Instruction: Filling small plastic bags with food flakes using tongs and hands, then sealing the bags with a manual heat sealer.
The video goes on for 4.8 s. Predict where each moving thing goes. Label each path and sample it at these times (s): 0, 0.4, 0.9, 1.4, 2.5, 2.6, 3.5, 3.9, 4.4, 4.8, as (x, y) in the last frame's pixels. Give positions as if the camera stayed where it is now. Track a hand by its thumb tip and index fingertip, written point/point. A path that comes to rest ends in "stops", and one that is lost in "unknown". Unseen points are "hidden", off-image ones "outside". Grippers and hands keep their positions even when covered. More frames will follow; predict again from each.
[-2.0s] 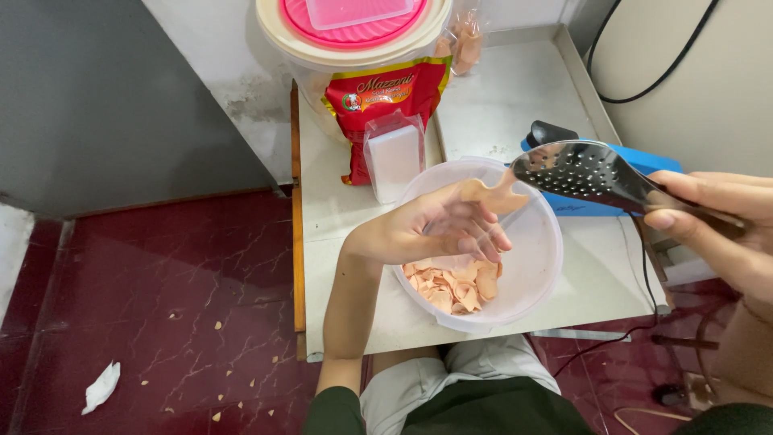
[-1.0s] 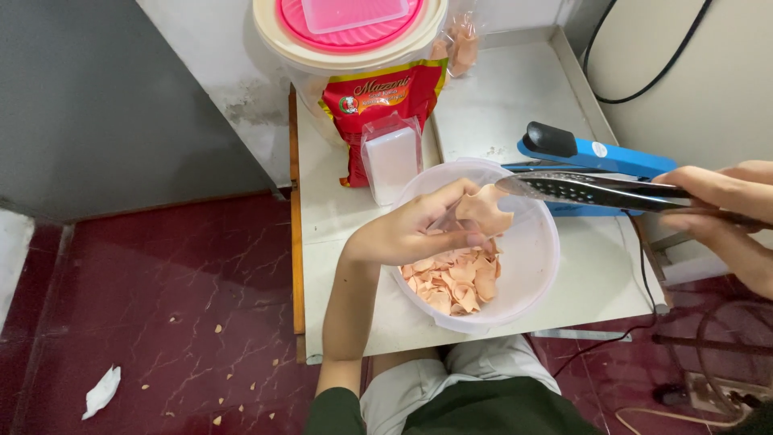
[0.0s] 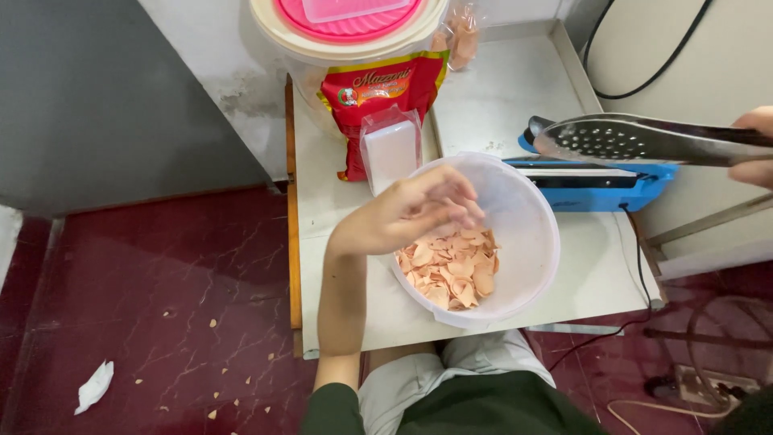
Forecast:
metal tongs: (558, 225) (532, 237) (497, 252) (514, 233) (574, 218) (568, 220) (574, 219) (584, 206) (612, 183) (624, 174)
small clear plastic bag: (441, 214) (437, 200) (442, 200) (436, 202) (433, 194) (432, 193) (435, 193) (433, 189) (440, 190) (445, 197)
pale orange food flakes: hidden hidden hidden hidden (483, 195) (480, 197) (481, 186) (496, 170) (523, 136) (530, 126)
left hand: (461, 212)/(471, 202) (440, 190)/(454, 179) (455, 193)/(467, 188) (450, 197)/(461, 189) (429, 181)/(438, 168) (431, 182)/(440, 170) (433, 181)/(443, 169) (433, 179)/(440, 159) (452, 192)/(452, 170) (466, 212)/(465, 181)

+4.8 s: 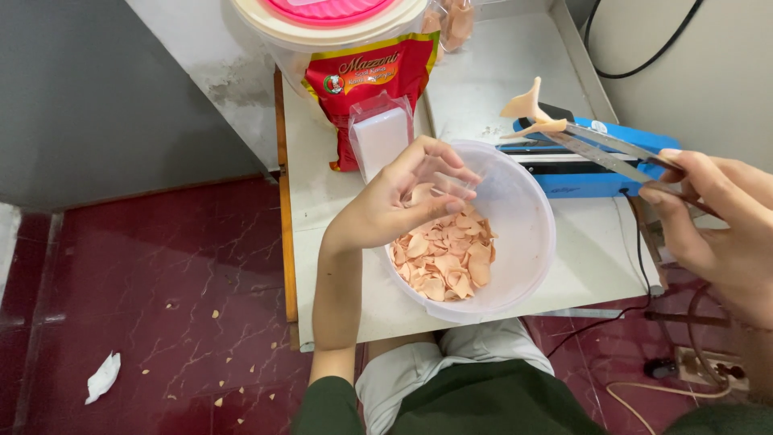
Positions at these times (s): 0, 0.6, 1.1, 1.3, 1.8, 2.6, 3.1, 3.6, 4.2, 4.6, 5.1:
metal tongs: (628, 161) (621, 168) (615, 163) (614, 158) (607, 172) (477, 239) (450, 237) (461, 243) (484, 229) (472, 240) (490, 228)
small clear plastic bag: (437, 190) (446, 183) (464, 192) (458, 196) (436, 186) (419, 170) (429, 160) (434, 152) (436, 151) (438, 150) (423, 150)
pale orange food flakes: (529, 110) (506, 152) (510, 168) (491, 178) (440, 168) (410, 161) (423, 160) (425, 155) (428, 152) (429, 151) (417, 148)
left hand: (459, 206)/(458, 173) (468, 199)/(459, 167) (470, 206)/(480, 186) (467, 208)/(481, 185) (444, 177)/(453, 154) (441, 171)/(438, 145) (454, 174)/(453, 150) (458, 166)/(456, 145) (460, 163)/(459, 141) (463, 163)/(460, 140) (418, 133)/(440, 118)
right hand: (656, 188)/(667, 156) (653, 194)/(663, 161) (642, 189)/(654, 158) (644, 187)/(655, 150) (639, 205)/(647, 156) (510, 231)/(496, 233) (480, 216)/(475, 228) (498, 230)/(478, 236) (517, 210)/(482, 209) (508, 215)/(504, 230) (522, 228)/(486, 213)

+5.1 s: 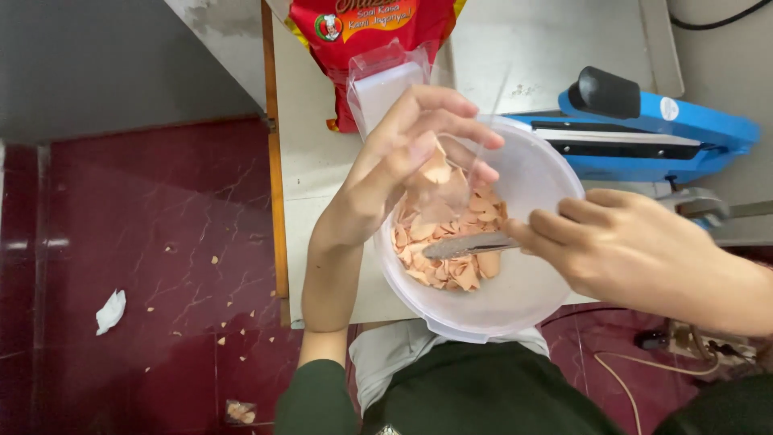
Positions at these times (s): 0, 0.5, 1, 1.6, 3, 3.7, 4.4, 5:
metal tongs: (513, 239) (604, 229) (606, 223) (599, 215) (597, 223) (608, 215) (608, 213) (709, 145)
small clear plastic bag: (443, 166) (419, 147) (419, 137) (404, 140) (398, 149) (402, 148) (410, 149) (437, 185)
pale orange food flakes: (435, 162) (419, 154) (413, 135) (394, 137) (391, 145) (393, 146) (401, 147) (429, 178)
curled pale orange food flake: hidden (488, 212) (491, 201) (487, 195) (469, 222) (492, 199) (492, 194) (597, 90)
left hand: (438, 146)/(470, 118) (428, 122)/(448, 114) (448, 146)/(446, 108) (431, 145)/(429, 106) (426, 149)/(430, 114) (425, 148)/(432, 116) (435, 153)/(441, 115) (473, 204)/(478, 161)
right hand: (552, 243)/(510, 222) (636, 262)/(639, 224) (632, 256)/(637, 222) (629, 248)/(639, 209) (623, 247)/(608, 204) (633, 239)/(619, 209) (625, 243)/(611, 207) (724, 206)/(751, 162)

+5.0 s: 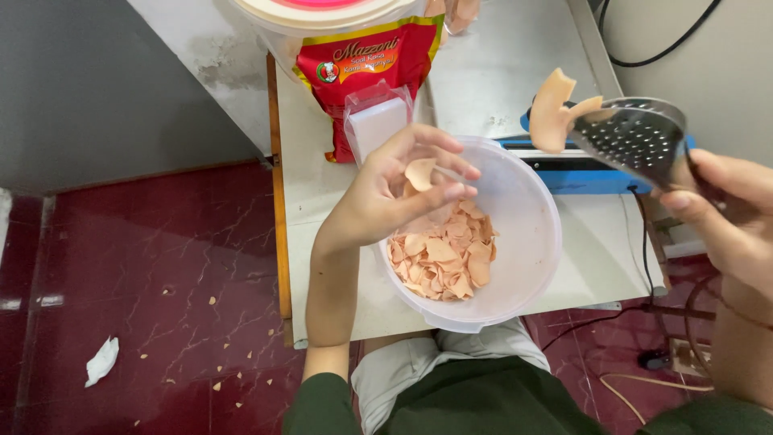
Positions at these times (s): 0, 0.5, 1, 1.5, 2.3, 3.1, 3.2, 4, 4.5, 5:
metal tongs: (650, 147) (638, 172) (637, 180) (630, 179) (637, 173) (630, 164) (630, 163) (629, 162) (626, 162) (618, 165)
small clear plastic bag: (426, 178) (446, 205) (450, 204) (450, 204) (440, 192) (413, 156) (412, 156) (414, 149) (414, 155) (405, 151)
pale orange food flakes: (419, 173) (439, 203) (439, 203) (439, 203) hidden hidden hidden hidden hidden hidden
curled pale orange food flake: (554, 111) (519, 144) (510, 159) (501, 169) (457, 192) (424, 125) (427, 128) (425, 134) (426, 141) (428, 129)
left hand: (457, 191)/(458, 156) (469, 238)/(486, 194) (468, 237)/(485, 195) (469, 237)/(482, 198) (467, 209)/(475, 181) (417, 122)/(435, 138) (412, 115)/(431, 141) (417, 117)/(428, 124) (429, 118)/(421, 135) (388, 102)/(416, 111)
right hand: (671, 197)/(685, 158) (657, 207)/(676, 167) (654, 209)/(664, 169) (651, 211)/(660, 166) (659, 210)/(674, 163) (637, 204)/(656, 161) (635, 201)/(653, 162) (634, 199)/(647, 165) (628, 197)/(644, 164) (623, 196)/(639, 160)

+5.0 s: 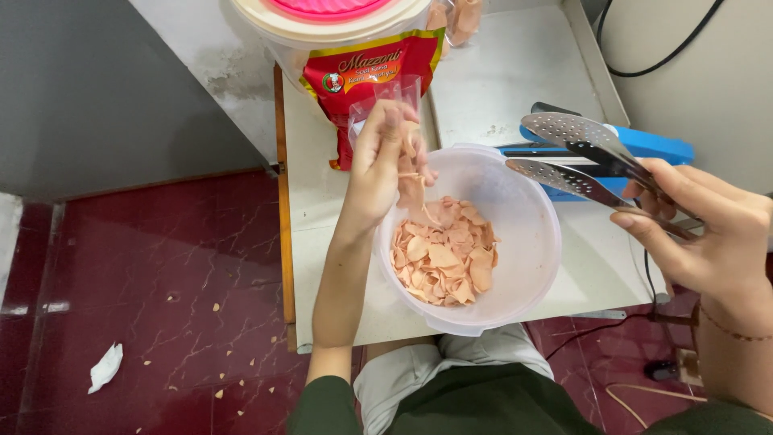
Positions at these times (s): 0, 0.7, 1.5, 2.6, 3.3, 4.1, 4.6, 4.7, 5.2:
metal tongs: (614, 173) (608, 176) (591, 189) (485, 225) stops
small clear plastic bag: (407, 160) (424, 139) (415, 146) (451, 183) (514, 248) (653, 296) (631, 253) (610, 233) (574, 199)
left hand: (391, 112)/(418, 121) (438, 148)/(421, 122) (418, 125)/(412, 128) (447, 153)/(462, 128) (499, 259)/(527, 238) (609, 341)/(637, 346) (625, 229)/(621, 218) (606, 216)/(586, 198) (599, 199)/(578, 168)
right hand: (619, 203)/(634, 168) (611, 210)/(633, 167) (596, 228)/(613, 169) (487, 163)/(491, 136) (552, 224)/(574, 220) (730, 370)/(690, 358) (654, 215)/(654, 213) (627, 202)/(625, 200) (577, 163)/(576, 163)

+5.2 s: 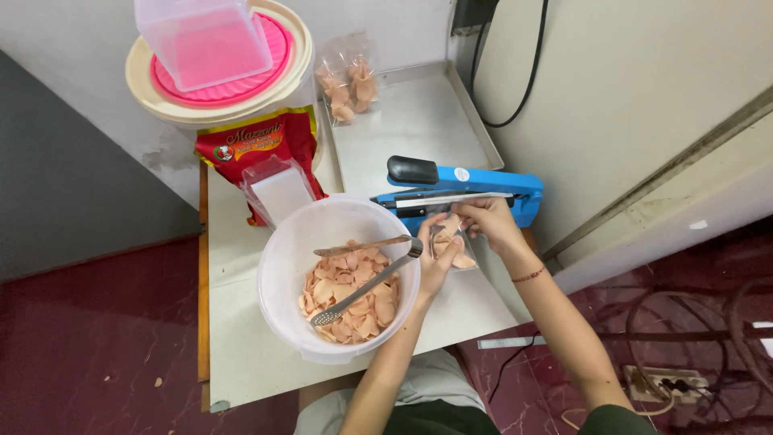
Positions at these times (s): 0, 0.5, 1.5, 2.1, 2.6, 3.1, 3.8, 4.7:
right hand: (453, 208)/(455, 207) (456, 205)/(451, 206) (466, 210)/(449, 203) (439, 148)/(436, 145) (433, 158)/(431, 161) (431, 160)/(429, 165) (430, 158)/(430, 172) (424, 161)/(425, 178)

